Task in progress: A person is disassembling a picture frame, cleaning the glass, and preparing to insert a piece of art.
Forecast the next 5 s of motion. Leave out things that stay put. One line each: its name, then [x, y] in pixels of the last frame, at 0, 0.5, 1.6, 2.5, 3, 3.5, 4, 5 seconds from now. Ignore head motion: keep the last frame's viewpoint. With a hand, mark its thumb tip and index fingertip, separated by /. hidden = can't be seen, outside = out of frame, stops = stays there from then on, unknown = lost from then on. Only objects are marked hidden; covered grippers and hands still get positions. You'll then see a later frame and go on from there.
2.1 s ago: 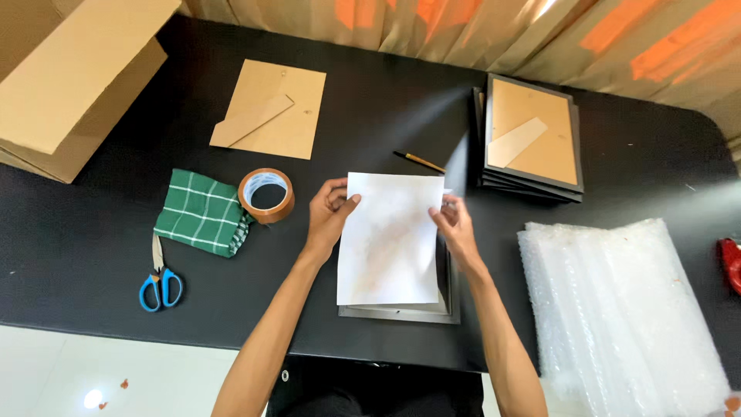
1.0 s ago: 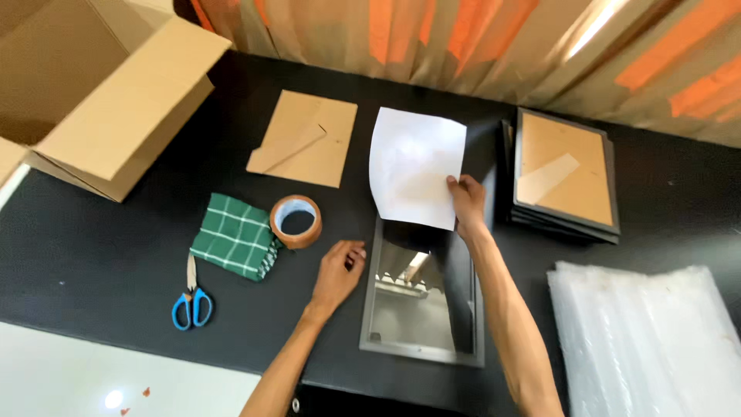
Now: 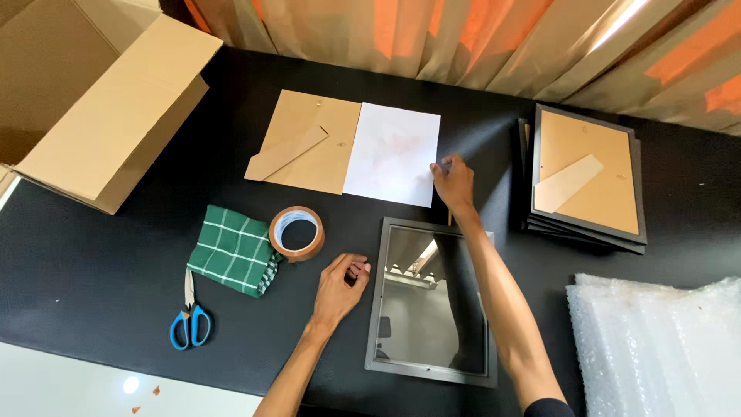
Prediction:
brown backing board with stand: [307, 141] [307, 141] [307, 141] [305, 141] [289, 136] stops
small wooden-handled brush: [449, 197] [456, 198] [456, 198] [456, 198] [456, 198] [455, 204] [484, 189] [495, 223]
left hand: [367, 267]/[367, 264] [366, 269]/[365, 265] [373, 152]/[370, 147] [336, 180]/[333, 159] [320, 171]/[311, 150] [350, 183]/[356, 172] [383, 251]/[386, 234] [403, 223]/[402, 225]
right hand: [435, 165]/[444, 165] [408, 188]/[441, 175] [378, 191]/[374, 175] [401, 203]/[401, 181] [388, 197]/[390, 174] [455, 187]/[467, 182] [481, 205]/[488, 186] [492, 220]/[484, 220]

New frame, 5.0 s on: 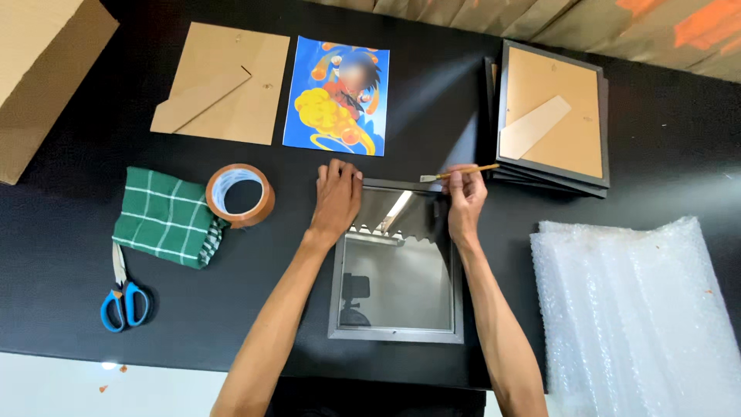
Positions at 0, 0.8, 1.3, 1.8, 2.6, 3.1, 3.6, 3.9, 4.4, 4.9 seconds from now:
small wooden-handled brush: [460, 171] [462, 178] [465, 175] [434, 175] [404, 174] [403, 174] [406, 158] [424, 133] [249, 190] [147, 292]
gray picture frame: [398, 257] [397, 263] [394, 254] [384, 250] [376, 241] [376, 242] [376, 243] [376, 243] [383, 246] [377, 251]
clear glass pane: [398, 257] [397, 263] [394, 254] [384, 250] [377, 242] [377, 242] [378, 242] [378, 243] [389, 245] [392, 247]
left hand: [359, 176]/[358, 179] [342, 185]/[342, 185] [343, 170]/[349, 181] [343, 173]/[346, 184] [332, 168]/[338, 172] [331, 168]/[336, 173] [331, 168]/[337, 172] [330, 167]/[336, 173] [336, 177]/[336, 175] [328, 176]/[332, 179]
right hand: [456, 168]/[447, 168] [460, 173]/[453, 175] [463, 173]/[454, 175] [427, 173]/[418, 173] [401, 174]/[392, 174] [399, 174]/[390, 173] [399, 162]/[395, 168] [419, 134]/[409, 140] [241, 195]/[249, 167] [142, 303]/[128, 278]

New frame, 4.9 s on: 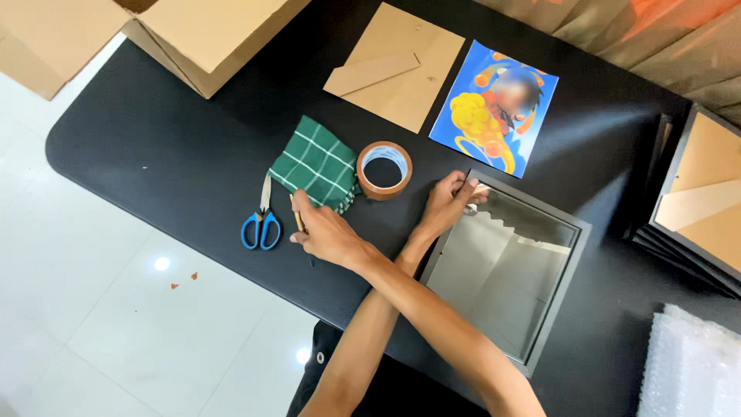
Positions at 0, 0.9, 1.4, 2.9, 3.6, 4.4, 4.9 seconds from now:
small wooden-handled brush: [301, 227] [321, 236] stops
gray picture frame: [505, 269] [511, 268] [514, 269] [532, 280] stops
clear glass pane: [505, 269] [502, 266] [503, 265] [527, 267] [521, 256] [516, 253] [510, 249]
left hand: [481, 181]/[478, 184] [483, 180]/[484, 182] [480, 176]/[481, 182] [488, 205]/[504, 209] [484, 200]/[518, 197] [464, 199]/[495, 195] [454, 197]/[490, 193]
right hand: [295, 235]/[295, 210] [571, 221]/[567, 212] [572, 217]/[572, 218] [595, 210]/[595, 217] [593, 201]/[593, 205] [294, 200]/[315, 152] [349, 167]/[343, 132]

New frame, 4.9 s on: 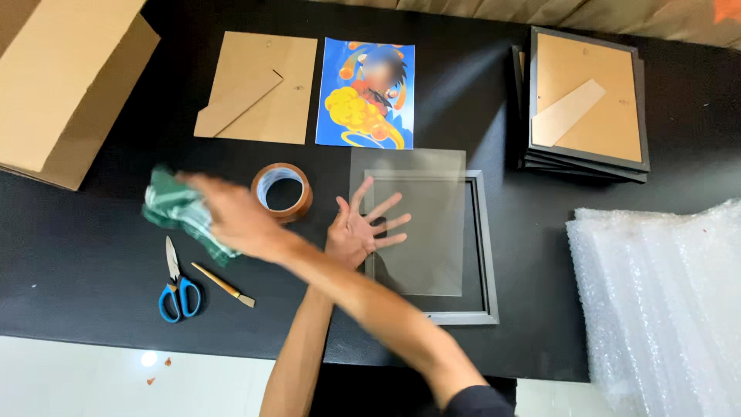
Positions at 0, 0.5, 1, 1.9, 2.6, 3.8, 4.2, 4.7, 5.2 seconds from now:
clear glass pane: [406, 222] [404, 218] [403, 219] [404, 218] [411, 221] [405, 220] [403, 217] [405, 220] [424, 224]
green checked cloth: [189, 214] [426, 188] [418, 175] [379, 280] [388, 266] [440, 212] [388, 168] [468, 177] [479, 240]
right hand: [213, 211]/[188, 181] [419, 219]/[401, 188] [401, 210]/[402, 174] [364, 304]/[353, 281] [369, 288]/[368, 276] [437, 230]/[440, 224] [378, 187]/[380, 175] [459, 167]/[464, 164] [473, 222]/[477, 226]

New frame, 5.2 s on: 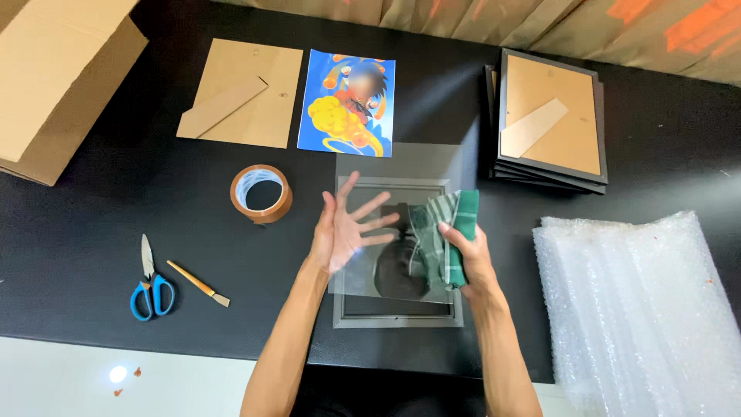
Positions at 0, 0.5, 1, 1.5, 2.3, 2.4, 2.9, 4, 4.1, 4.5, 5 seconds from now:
clear glass pane: [396, 224] [412, 213] [344, 219] [365, 232] [380, 241] [381, 239] [384, 232] [374, 207] [377, 202] [416, 132] [418, 108]
green checked cloth: [446, 240] [442, 236] [340, 238] [344, 251] [401, 206] [384, 212] [336, 220] [465, 256] stops
left hand: [323, 190]/[356, 173] [395, 198]/[379, 171] [382, 230]/[385, 224] [326, 210]/[346, 186] [361, 204]/[393, 188] [363, 203]/[395, 190] [369, 214]/[364, 193] [350, 164]/[385, 149] [355, 154]/[388, 143] [354, 120]/[368, 120] [374, 90]/[376, 93]
right hand: [441, 222]/[445, 227] [437, 246]/[452, 231] [353, 232]/[343, 222] [335, 273]/[347, 243] [394, 213]/[400, 187] [373, 231]/[377, 202] [343, 230]/[347, 210] [441, 212]/[431, 214] [439, 208]/[433, 211] [473, 144]/[469, 146] [463, 129]/[462, 130]

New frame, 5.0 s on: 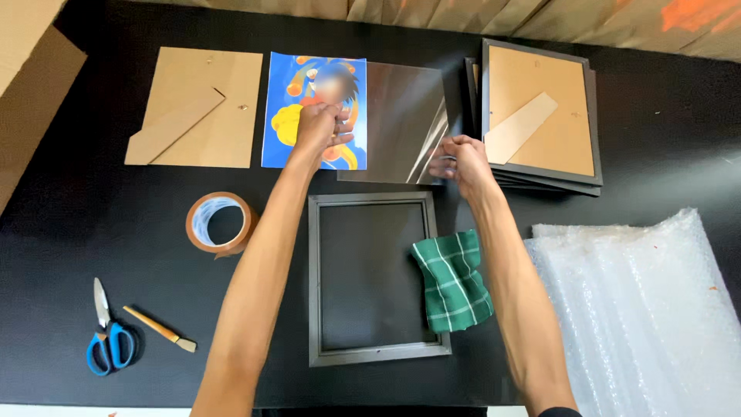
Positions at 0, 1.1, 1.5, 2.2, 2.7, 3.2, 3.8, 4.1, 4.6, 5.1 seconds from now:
clear glass pane: [391, 123] [429, 118] [424, 116] stops
roll of brown packing tape: [221, 224] [221, 224] [221, 224] [221, 224] [221, 224] [221, 224] [221, 224] [221, 224] [213, 226] outside
stack of dark picture frames: [538, 115] [561, 106] stops
left hand: [339, 106]/[344, 107] [378, 111]/[384, 119] [375, 111]/[378, 125] [381, 110]/[382, 115] [383, 115]/[383, 118] [335, 206]/[348, 192] [276, 265]/[287, 253] [266, 273]/[275, 258] [217, 258]/[208, 257] outside
right hand: [444, 143]/[442, 143] [475, 131]/[475, 130] [471, 128]/[472, 129] [466, 131]/[471, 132] [465, 132]/[473, 132] [478, 287]/[487, 270] [465, 313]/[477, 289] [469, 319]/[480, 293] [464, 320]/[477, 296] [467, 317]/[475, 301]

